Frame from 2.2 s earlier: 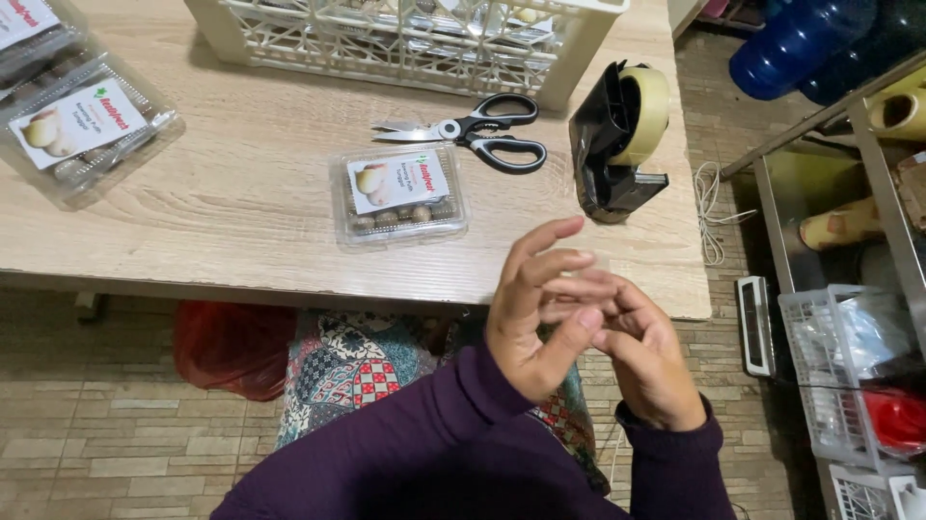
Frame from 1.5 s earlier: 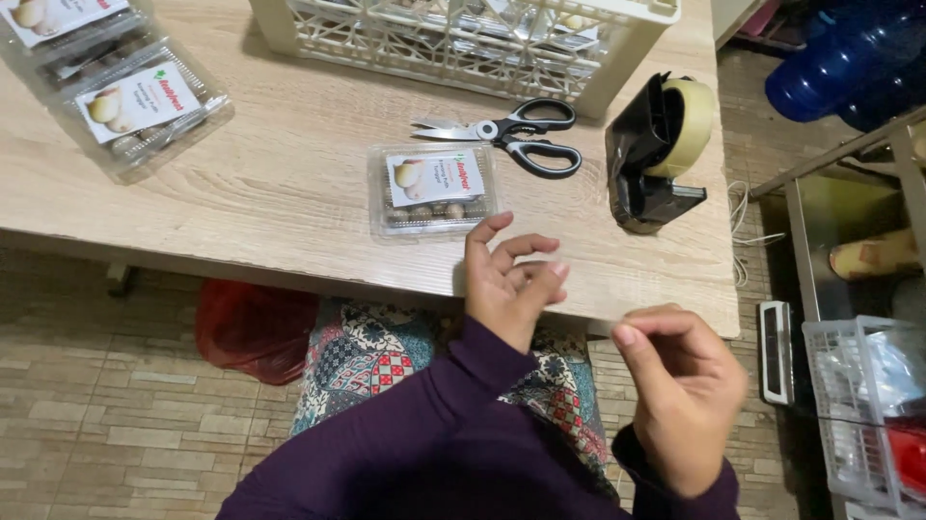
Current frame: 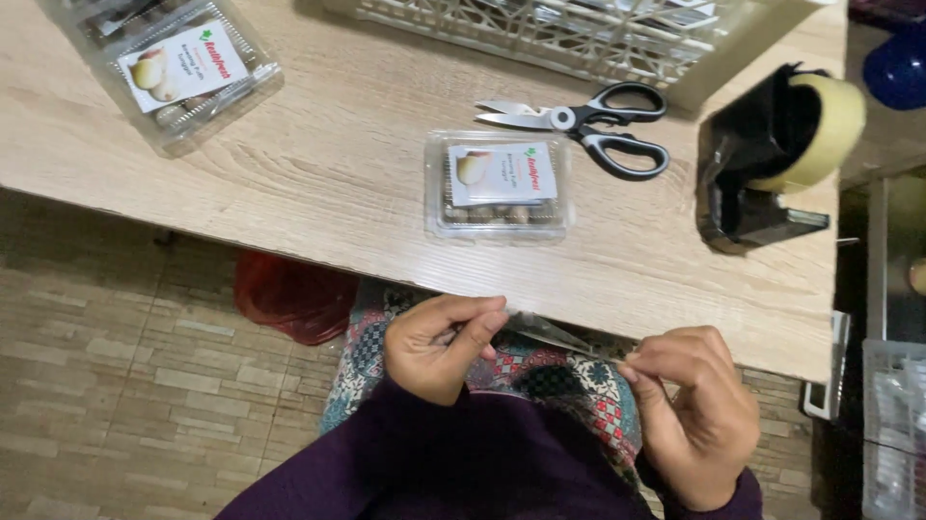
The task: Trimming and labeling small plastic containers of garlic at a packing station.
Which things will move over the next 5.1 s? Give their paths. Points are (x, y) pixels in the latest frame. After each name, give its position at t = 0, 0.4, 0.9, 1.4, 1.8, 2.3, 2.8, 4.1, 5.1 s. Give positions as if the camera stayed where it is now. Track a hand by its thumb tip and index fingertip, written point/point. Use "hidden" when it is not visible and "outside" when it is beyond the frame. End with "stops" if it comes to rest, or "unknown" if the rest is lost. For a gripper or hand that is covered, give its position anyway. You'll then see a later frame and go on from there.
strip of clear tape: (561, 337) (525, 309) (577, 295) (515, 253) (505, 245) (502, 242) (501, 245) (501, 247) (513, 231)
left hand: (500, 317)/(499, 304) (466, 280)/(462, 271) (476, 286)/(473, 240) (452, 248)/(423, 228) (445, 241)/(418, 217) (445, 236)/(412, 201) (446, 241)/(411, 208) (447, 241)/(414, 203) (496, 231)/(497, 163)
right hand: (623, 363)/(635, 368) (585, 338)/(590, 332) (602, 301)/(610, 307) (574, 253)/(621, 209) (566, 246)/(606, 203) (561, 243)/(610, 207) (556, 248)/(596, 210) (549, 247)/(593, 213) (526, 221)/(578, 167)

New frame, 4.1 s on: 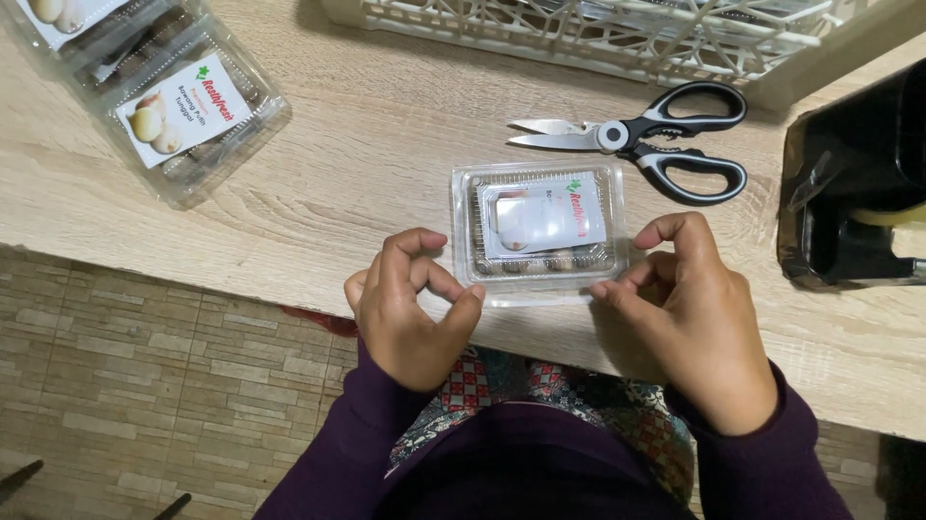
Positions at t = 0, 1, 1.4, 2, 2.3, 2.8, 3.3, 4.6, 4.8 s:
strip of clear tape: (538, 296) (552, 283) (553, 281) (547, 281) (547, 285) (548, 285) (539, 288) (548, 292) (547, 290)
left hand: (477, 291)/(438, 251) (533, 280)/(532, 204) (513, 280)/(518, 209) (538, 289)/(546, 215) (543, 298)/(544, 223) (536, 294)/(542, 226) (497, 293)/(534, 229) (532, 292)/(514, 296) (512, 287)/(497, 289)
right hand: (594, 292)/(648, 252) (567, 274)/(631, 205) (597, 272)/(646, 208) (582, 293)/(575, 243) (592, 285)/(565, 254) (591, 272)/(566, 252) (585, 278)/(563, 255) (581, 292)/(586, 289) (581, 296)/(583, 290)

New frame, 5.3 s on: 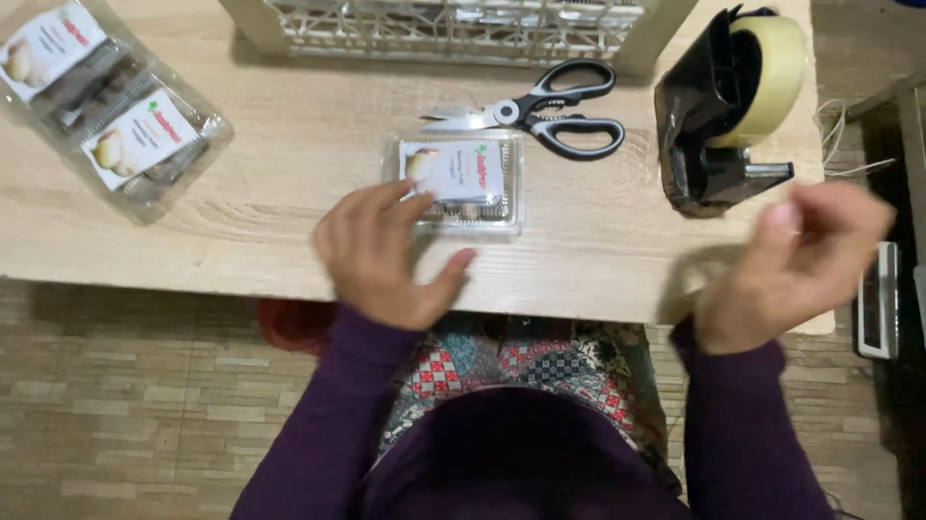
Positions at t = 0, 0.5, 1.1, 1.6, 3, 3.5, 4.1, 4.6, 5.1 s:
strip of clear tape: hidden hidden hidden (755, 149) (740, 255) (730, 257) (707, 290) (630, 294) (520, 311)
left hand: (467, 248)/(426, 198) (485, 255)/(488, 191) (479, 259)/(479, 197) (597, 263)/(608, 246) (716, 204)/(718, 165) (750, 197)/(746, 217) (728, 273)/(724, 244) (627, 308)/(582, 265) (475, 294)/(447, 268)
right hand: (792, 201)/(797, 197) (786, 161)/(759, 170) (780, 160)/(760, 169) (782, 154)/(748, 164) (753, 319)/(737, 329) (731, 307)/(710, 315) (708, 326)/(701, 324) (643, 300)/(654, 272) (564, 321)/(568, 324)

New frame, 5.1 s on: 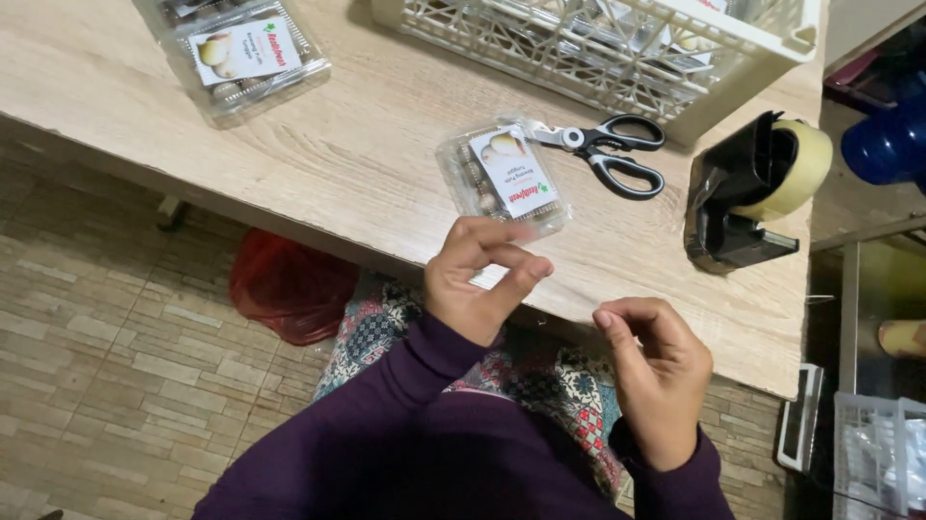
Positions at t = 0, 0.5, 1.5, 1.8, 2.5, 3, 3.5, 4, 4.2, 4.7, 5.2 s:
strip of clear tape: (573, 292) (534, 246) (527, 254) (523, 265) (534, 249) (530, 246) (530, 237) stops
left hand: (543, 264)/(530, 233) (489, 228)/(488, 232) (482, 248)/(478, 240) (476, 253)/(475, 249) (482, 238)/(457, 194) (474, 238)/(456, 209) (471, 229)/(483, 225) stops
right hand: (602, 314)/(605, 318) (572, 246)/(580, 261) (574, 262)/(576, 264) (574, 269)/(576, 266) (595, 259)/(616, 234) (588, 255)/(609, 233) (594, 249)/(578, 251) (592, 247)/(570, 245) stops

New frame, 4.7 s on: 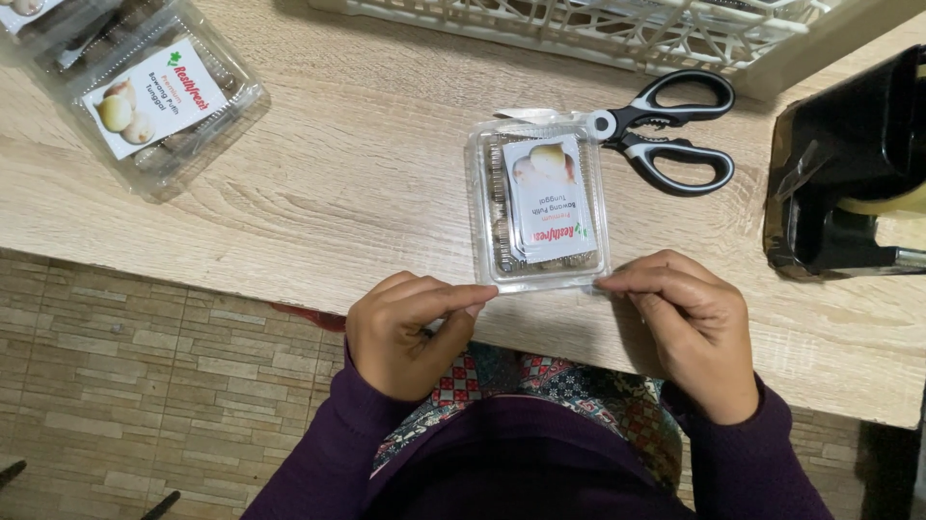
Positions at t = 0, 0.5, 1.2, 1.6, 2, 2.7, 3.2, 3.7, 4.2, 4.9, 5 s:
strip of clear tape: (547, 289) (546, 287) (538, 291) (524, 289) (565, 279) (582, 273) (564, 270) (550, 270) (547, 276) stops
left hand: (472, 300)/(490, 294) (469, 300)/(490, 291) (474, 290)/(462, 288) (454, 284)/(401, 220) (551, 275)/(561, 209) (544, 266)/(563, 210) (531, 264)/(555, 208) (542, 279)/(554, 210) (541, 281)/(554, 212) (515, 282)/(552, 214) (513, 282)/(552, 214)
right hand: (633, 284)/(603, 288) (635, 285)/(604, 286) (626, 288)/(600, 288) (622, 293)/(588, 290) (636, 285)/(601, 281) (654, 269)/(653, 246) (597, 278)/(625, 260) (571, 272)/(580, 271) (572, 267)/(578, 272) (583, 260)/(588, 263) (581, 263)/(587, 262)

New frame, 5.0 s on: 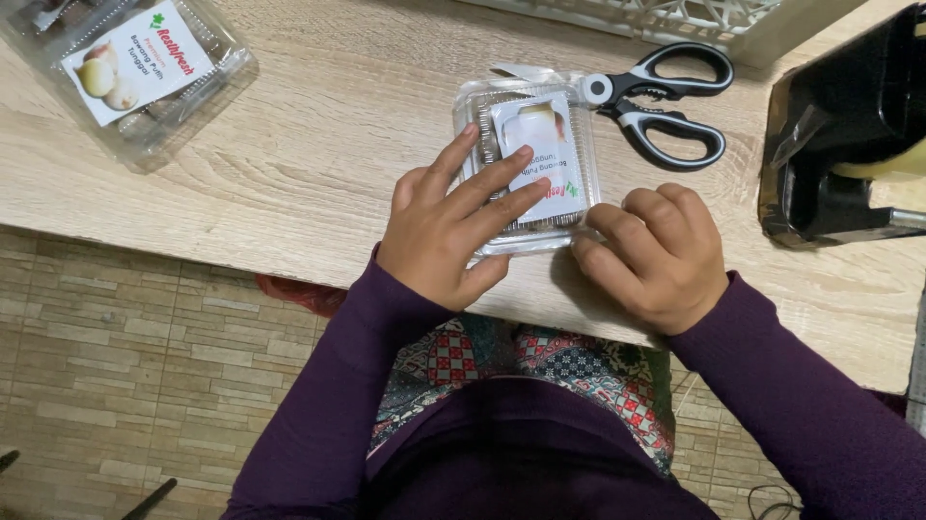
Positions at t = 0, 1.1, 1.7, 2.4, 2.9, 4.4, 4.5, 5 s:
black and grey scissors: (608, 91) (608, 91) (608, 91) (608, 91) (640, 121) (551, 382) (542, 374) (501, 339)
strip of clear tape: (534, 248) (533, 239) (525, 235) (540, 239) (539, 255) (515, 271) (519, 270) (511, 271)
left hand: (507, 257)/(545, 186) (527, 222)/(526, 247) (500, 226)/(498, 244) (474, 234)/(443, 192) (475, 266)/(478, 289) (444, 243)/(452, 259) (453, 250)/(457, 256) (447, 260)/(445, 271)
right hand: (575, 233)/(581, 233) (548, 239)/(557, 248) (544, 236)/(554, 238) (706, 123)/(699, 77) (667, 196)/(669, 128) (601, 461)/(546, 384) (596, 450)/(537, 393) (531, 400)/(489, 351)

